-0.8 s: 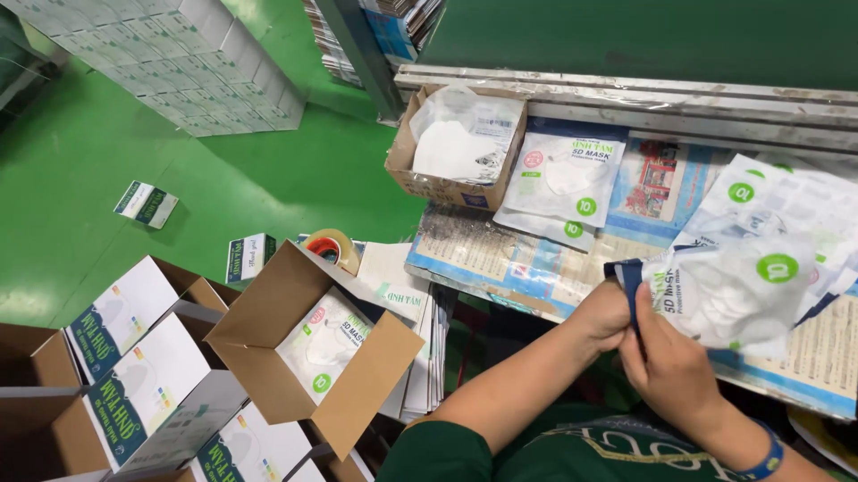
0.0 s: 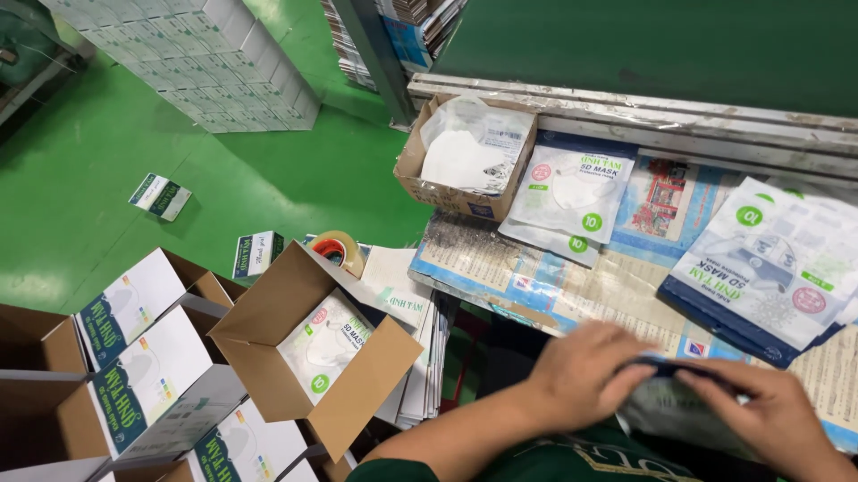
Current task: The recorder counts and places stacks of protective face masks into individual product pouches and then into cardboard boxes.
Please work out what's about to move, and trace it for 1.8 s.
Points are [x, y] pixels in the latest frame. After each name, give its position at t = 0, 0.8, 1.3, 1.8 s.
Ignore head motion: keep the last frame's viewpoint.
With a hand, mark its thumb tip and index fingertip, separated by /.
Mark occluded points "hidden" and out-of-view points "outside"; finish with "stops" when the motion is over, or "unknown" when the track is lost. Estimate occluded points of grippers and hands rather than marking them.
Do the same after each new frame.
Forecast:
filled white mask pouch with navy top: [684, 402] [589, 185] [554, 213] [554, 213]
left hand: [650, 385]/[652, 360] [606, 210]/[598, 173] [662, 309]/[657, 304] [657, 335]/[655, 332]
right hand: [686, 389]/[682, 369] [615, 221]/[644, 189] [693, 318]/[702, 289] [780, 367]/[791, 334]

